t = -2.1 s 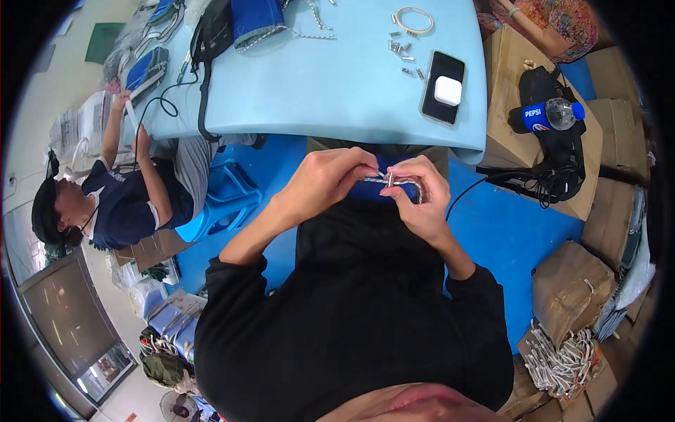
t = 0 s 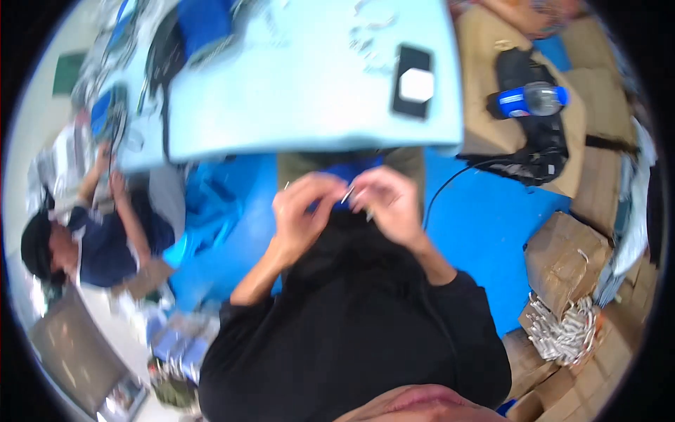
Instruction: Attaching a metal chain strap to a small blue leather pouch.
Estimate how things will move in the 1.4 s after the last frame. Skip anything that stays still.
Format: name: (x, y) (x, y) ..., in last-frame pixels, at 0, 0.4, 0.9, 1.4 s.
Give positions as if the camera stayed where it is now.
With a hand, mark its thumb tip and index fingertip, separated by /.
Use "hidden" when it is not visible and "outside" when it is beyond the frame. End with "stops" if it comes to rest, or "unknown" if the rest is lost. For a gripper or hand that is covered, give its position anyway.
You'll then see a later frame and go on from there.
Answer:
silver braided chain strap: (351, 194) (344, 191) (344, 186) (348, 177)
left hand: (333, 190)/(337, 189) (343, 202)/(346, 186) (336, 188)/(344, 176) (321, 177)/(329, 163)
right hand: (354, 190)/(357, 182) (348, 191)/(346, 193) (353, 187)/(350, 181) (374, 175)/(367, 173)

